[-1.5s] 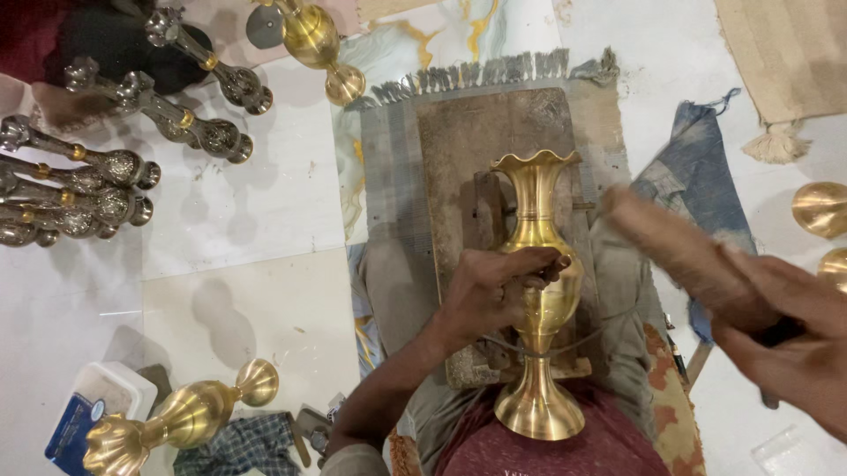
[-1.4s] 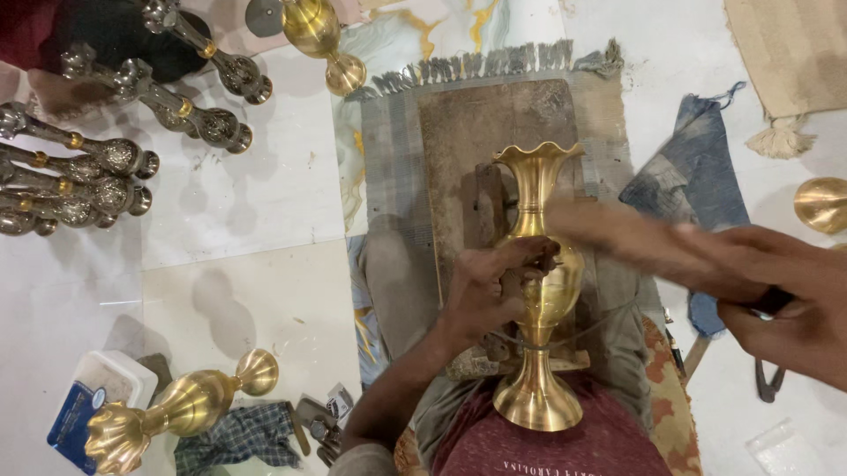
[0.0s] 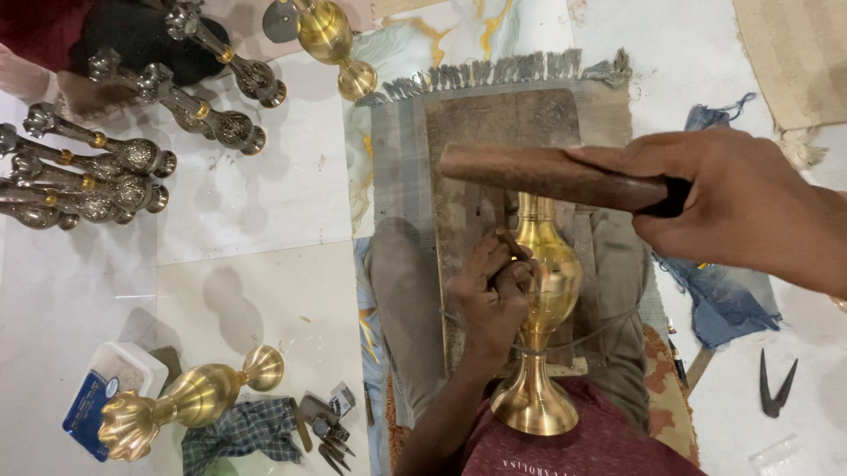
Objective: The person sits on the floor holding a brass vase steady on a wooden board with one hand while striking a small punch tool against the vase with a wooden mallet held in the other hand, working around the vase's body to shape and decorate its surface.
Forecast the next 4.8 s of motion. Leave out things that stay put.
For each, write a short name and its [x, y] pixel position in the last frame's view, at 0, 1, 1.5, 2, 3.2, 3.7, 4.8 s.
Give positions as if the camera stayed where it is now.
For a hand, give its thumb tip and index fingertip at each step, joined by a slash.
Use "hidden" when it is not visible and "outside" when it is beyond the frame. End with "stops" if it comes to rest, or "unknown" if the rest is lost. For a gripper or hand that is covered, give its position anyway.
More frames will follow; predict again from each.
wooden mallet stick: [559, 178] [614, 205] [723, 202] [707, 331] [708, 290] [663, 296] [702, 248]
small metal punch: [511, 246] [527, 251] [557, 261] [572, 285] [577, 276] [548, 272] [567, 259]
left hand: [507, 265]/[511, 232] [515, 262]/[532, 241] [534, 281]/[555, 245] [557, 301]/[582, 271] [557, 298]/[583, 257] [526, 274]/[548, 254] [541, 266]/[573, 242]
right hand: [642, 222]/[604, 171] [706, 249]/[626, 182] [714, 293]/[711, 196] [711, 369]/[725, 319] [730, 372]/[725, 284] [744, 363]/[710, 281] [722, 319]/[720, 233]

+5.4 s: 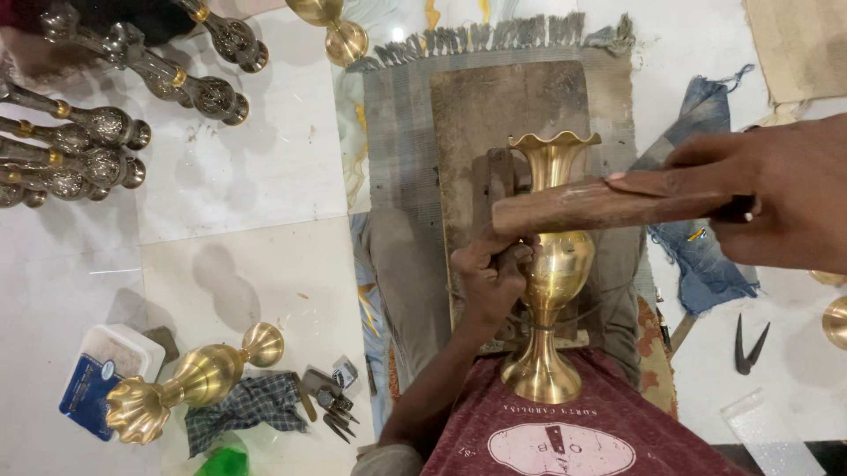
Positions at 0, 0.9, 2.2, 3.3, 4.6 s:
wooden mallet stick: [611, 204] [530, 138] [615, 194] [663, 228] [589, 366]
small metal punch: [543, 230] [508, 226] [522, 226] [558, 232] [457, 288]
left hand: [519, 244]/[530, 227] [511, 244]/[511, 215] [516, 230]/[531, 217] [537, 253]/[568, 217] [470, 299]/[463, 287]
right hand: [708, 210]/[627, 160] [672, 158]/[598, 124] [714, 231]/[646, 174] [712, 280]/[700, 217] [597, 381]/[591, 353]

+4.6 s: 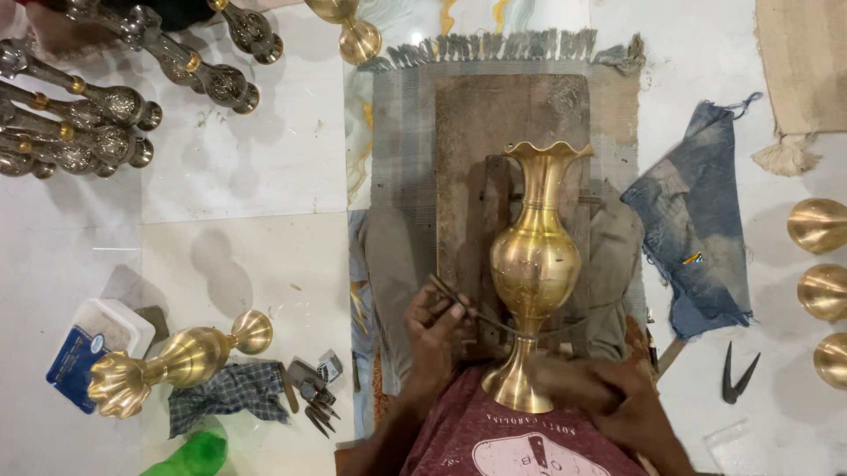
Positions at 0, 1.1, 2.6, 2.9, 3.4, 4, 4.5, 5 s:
wooden mallet stick: [576, 382] [576, 373] [642, 236] [627, 199] [593, 219] [640, 256] [677, 363] [673, 284]
small metal punch: [449, 292] [494, 222] [538, 250] [522, 241] [534, 246] [549, 252] [565, 287] [541, 260]
left hand: [461, 304]/[455, 292] [508, 234]/[500, 205] [540, 264]/[547, 241] [522, 251]/[530, 242] [528, 257]/[535, 247] [549, 289]/[554, 240] [534, 291]/[577, 278] [529, 285]/[546, 243]
right hand: [582, 398]/[578, 369] [583, 400]/[580, 367] [729, 285]/[669, 215] [699, 259]/[654, 180] [705, 240]/[606, 196] [701, 317]/[686, 219] [654, 385]/[682, 365] [653, 336]/[697, 279]

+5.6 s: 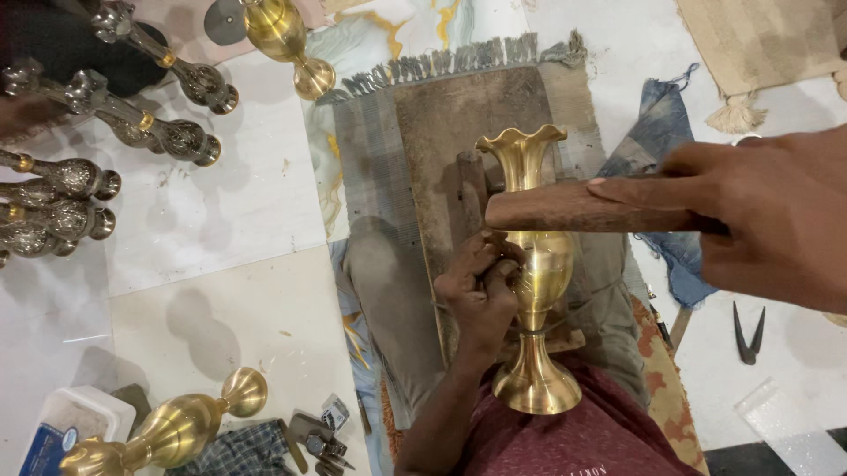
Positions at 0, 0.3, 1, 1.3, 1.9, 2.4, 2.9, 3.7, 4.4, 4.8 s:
wooden mallet stick: [596, 208] [550, 188] [623, 173] [615, 259] [622, 332] [622, 223] [575, 210] [550, 195] [620, 267] [616, 335]
small metal punch: [507, 251] [501, 252] [515, 249] [513, 266] [561, 295] [517, 255] [497, 258] [491, 263] [533, 264] [551, 294]
brass vase with scalloped rim: [533, 266] [532, 263] [525, 260] [519, 269] [520, 261] [522, 264] [527, 263] [509, 264] stops
left hand: [503, 259]/[509, 240] [499, 255]/[498, 238] [502, 253]/[514, 236] [526, 276]/[530, 250] [544, 297]/[572, 293] [506, 269]/[519, 242] [500, 263]/[500, 248] [497, 289]/[487, 257] [520, 284]/[538, 255] [524, 300]/[555, 287]
right hand: [715, 223]/[610, 180] [650, 222]/[563, 161] [687, 241]/[622, 175] [699, 309]/[671, 226] [647, 374]/[663, 341] [692, 285]/[633, 220] [678, 249]/[594, 189] [640, 255]/[582, 198] [677, 318]/[670, 240] [633, 377]/[682, 350]

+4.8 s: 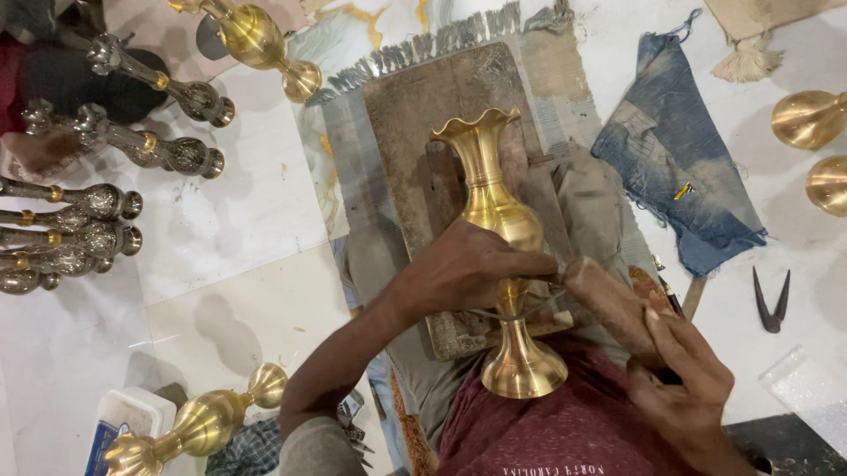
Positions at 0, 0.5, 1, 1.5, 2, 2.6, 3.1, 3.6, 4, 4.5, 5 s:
wooden mallet stick: [619, 312] [600, 239] [522, 227] [528, 231] [586, 248] [602, 336] [582, 263] [564, 279] [565, 294] [647, 241] [636, 283]
small metal punch: [548, 275] [507, 257] hidden hidden hidden [545, 287] [480, 273] [478, 255] [477, 240] [475, 221] [533, 247]
brass vase with scalloped rim: [500, 245] [499, 249] [507, 263] [507, 265] [491, 240] [489, 242] [492, 246] [494, 241] [493, 244] [502, 249] [513, 252]
left hand: [521, 283]/[551, 267] [486, 260]/[508, 239] [491, 289]/[468, 256] [498, 275]/[486, 253] [483, 277]/[487, 228] [512, 294]/[548, 276] [476, 267]/[480, 252] [495, 289]/[477, 279] [510, 309]/[485, 273] [474, 233]/[470, 199] [498, 255]/[547, 235]
right hand: [641, 353]/[686, 324] [671, 293]/[628, 227] [640, 250]/[539, 195] [646, 259]/[553, 204] [681, 287]/[601, 224] [610, 370]/[633, 330] [607, 320]/[607, 255] [656, 302]/[552, 265] [639, 330]/[527, 304] [626, 273]/[635, 222] [627, 336]/[656, 274]

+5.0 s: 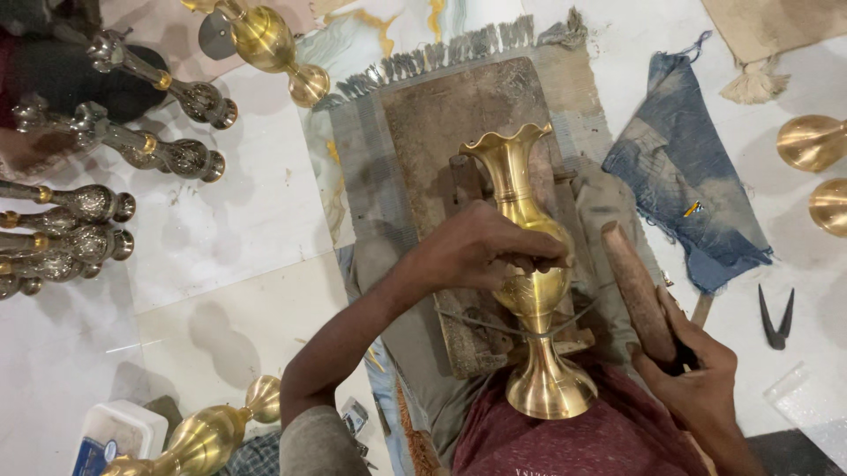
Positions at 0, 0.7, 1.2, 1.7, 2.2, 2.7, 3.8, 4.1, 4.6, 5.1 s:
wooden mallet stick: [643, 297] [703, 325] [615, 232] [589, 160] [679, 300] [662, 332] [581, 226] [568, 223] [658, 227] [662, 346]
small metal punch: [551, 262] [567, 275] [518, 242] [523, 244] [572, 265] [585, 277] [502, 247] [521, 246] [551, 244] [573, 289]
left hand: [513, 269]/[566, 251] [517, 275]/[568, 267] [511, 239]/[513, 227] [511, 244]/[524, 227] [535, 269]/[583, 260] [539, 260]/[598, 272] [499, 251]/[506, 234] [496, 255]/[507, 241] [543, 283]/[551, 235] [544, 296]/[584, 281]
right hand: [634, 351]/[664, 289] [698, 364]/[734, 325] [667, 300]/[651, 222] [677, 238]/[606, 155] [698, 332]/[718, 282] [643, 370]/[689, 332] [628, 286]/[615, 212] [688, 239]/[586, 200] [686, 295]/[678, 206] [655, 379]/[708, 362]

